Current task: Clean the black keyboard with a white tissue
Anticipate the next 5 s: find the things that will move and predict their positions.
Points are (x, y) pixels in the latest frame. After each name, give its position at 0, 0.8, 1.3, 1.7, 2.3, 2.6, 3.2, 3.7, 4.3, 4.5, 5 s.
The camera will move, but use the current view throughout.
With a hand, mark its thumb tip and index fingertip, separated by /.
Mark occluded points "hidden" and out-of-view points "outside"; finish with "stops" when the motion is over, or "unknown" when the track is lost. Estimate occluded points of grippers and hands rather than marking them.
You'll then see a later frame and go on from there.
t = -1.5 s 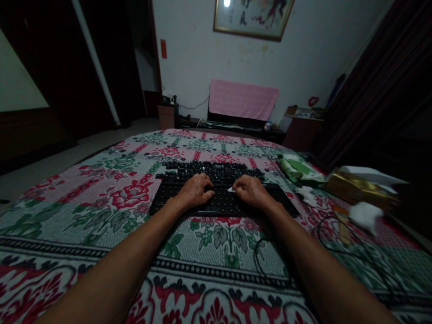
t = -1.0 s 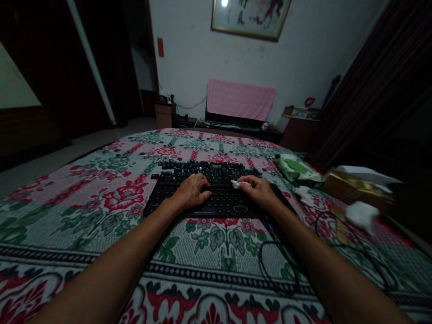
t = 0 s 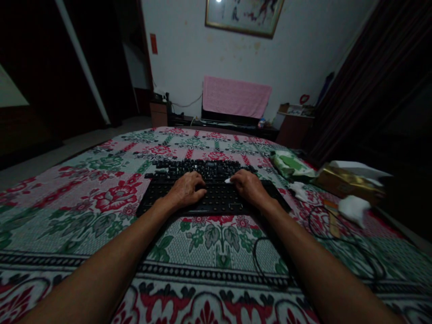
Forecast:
small folded white tissue: (228, 181) (232, 189) (224, 188) (229, 188) (231, 189) (224, 193) (224, 193) (232, 186) (233, 187) (235, 191) (233, 194)
right hand: (237, 182)/(230, 182) (238, 189)/(234, 189) (233, 189)/(226, 188) (238, 191)/(232, 191) (240, 190)/(233, 189) (234, 193)/(227, 193) (232, 194)/(226, 195) (241, 186)/(234, 185) (243, 187)/(236, 185) (243, 191)/(237, 191) (242, 193)/(236, 194)

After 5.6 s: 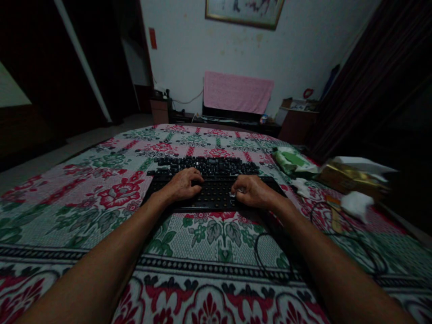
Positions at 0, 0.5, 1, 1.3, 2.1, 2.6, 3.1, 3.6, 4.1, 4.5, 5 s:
small folded white tissue: (233, 193) (227, 196) (218, 195) (213, 195) (237, 187) (234, 190) (234, 193) (228, 199) (223, 200) (218, 199) (218, 204)
right hand: (240, 193)/(232, 193) (235, 195)/(229, 196) (227, 192)/(218, 193) (220, 193)/(212, 194) (245, 185)/(239, 185) (246, 193)/(237, 192) (245, 196)/(237, 196) (240, 199)/(232, 200) (236, 202)/(227, 203) (233, 201)/(221, 201) (232, 206)/(221, 206)

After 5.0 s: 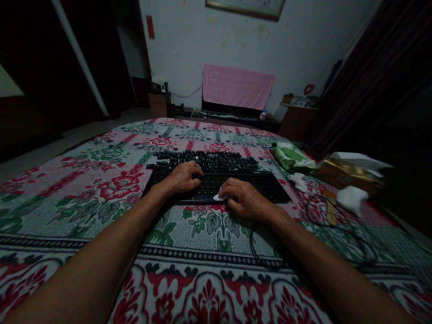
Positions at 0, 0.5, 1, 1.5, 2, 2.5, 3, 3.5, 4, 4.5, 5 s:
small folded white tissue: (217, 197) (210, 196) (212, 196) (218, 197) (219, 197) (224, 196) (226, 195) (236, 184) stops
left hand: (198, 181)/(202, 178) (197, 181)/(202, 178) (198, 180)/(202, 178) (198, 181)/(203, 178) (198, 181)/(203, 178) (198, 181)/(203, 178) (198, 180)/(203, 178) (210, 184)/(213, 182) stops
right hand: (231, 199)/(221, 199) (223, 199)/(209, 198) (224, 200)/(216, 202) (228, 200)/(221, 202) (230, 199)/(224, 202) (235, 197)/(228, 201) (236, 197)/(230, 201) (247, 187)/(238, 184) (245, 186)/(237, 184) (246, 189)/(238, 188) (245, 185)/(238, 184)

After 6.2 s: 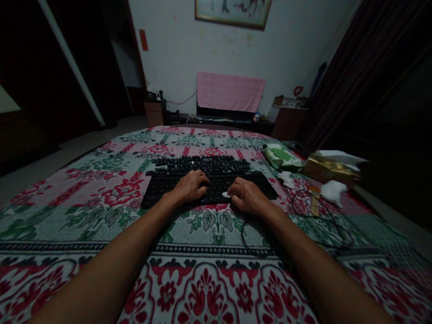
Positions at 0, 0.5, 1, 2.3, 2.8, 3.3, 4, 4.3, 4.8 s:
small folded white tissue: (226, 194) (223, 197) (223, 199) (232, 194) (230, 198) (223, 180) (238, 170) (229, 173) (232, 177)
right hand: (234, 195)/(229, 195) (232, 197)/(226, 198) (231, 198)/(227, 200) (241, 193)/(235, 195) (237, 195)/(234, 199) (232, 181)/(225, 181) (245, 171)/(240, 169) (235, 174)/(231, 175) (239, 178)/(232, 177)

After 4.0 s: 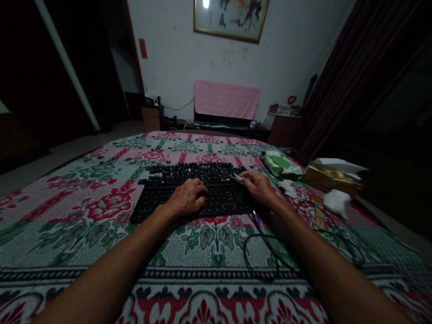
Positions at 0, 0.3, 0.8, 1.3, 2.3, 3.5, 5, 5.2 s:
small folded white tissue: (238, 178) (228, 182) (231, 186) (226, 184) (215, 183) (202, 182) (194, 184) (193, 180)
left hand: (202, 197)/(207, 194) (203, 198)/(207, 194) (202, 198)/(206, 195) (189, 188)/(191, 188) (188, 188)/(190, 187) (199, 183)/(201, 183) (190, 183)/(189, 186) (190, 179)/(188, 183)
right hand: (245, 179)/(239, 178) (234, 183)/(230, 184) (239, 187)/(232, 186) (235, 187)/(229, 186) (221, 183)/(217, 183) (212, 180)/(209, 178) (219, 217)/(215, 183) (219, 217)/(215, 183)

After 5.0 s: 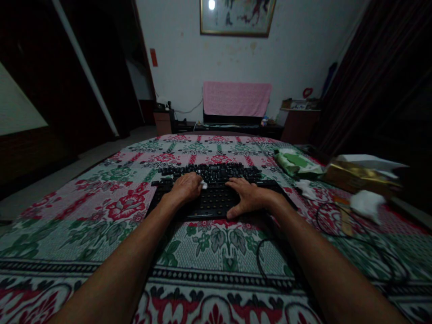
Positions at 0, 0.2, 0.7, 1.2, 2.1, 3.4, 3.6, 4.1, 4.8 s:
small folded white tissue: (204, 185) (203, 181) (203, 183) (203, 184) (212, 187) (219, 189) (216, 191) (214, 192) (206, 192)
black keyboard: (221, 201) (221, 201) (221, 201) (221, 201) (221, 201) (221, 201) (221, 201) (221, 202) (209, 204)
left hand: (200, 184)/(199, 187) (200, 180)/(198, 184) (200, 181)/(203, 180) (199, 185)/(203, 183) (211, 187)/(212, 187) (216, 190)/(218, 192) (213, 190)/(213, 193) (212, 191)/(214, 192) (202, 191)/(203, 194)

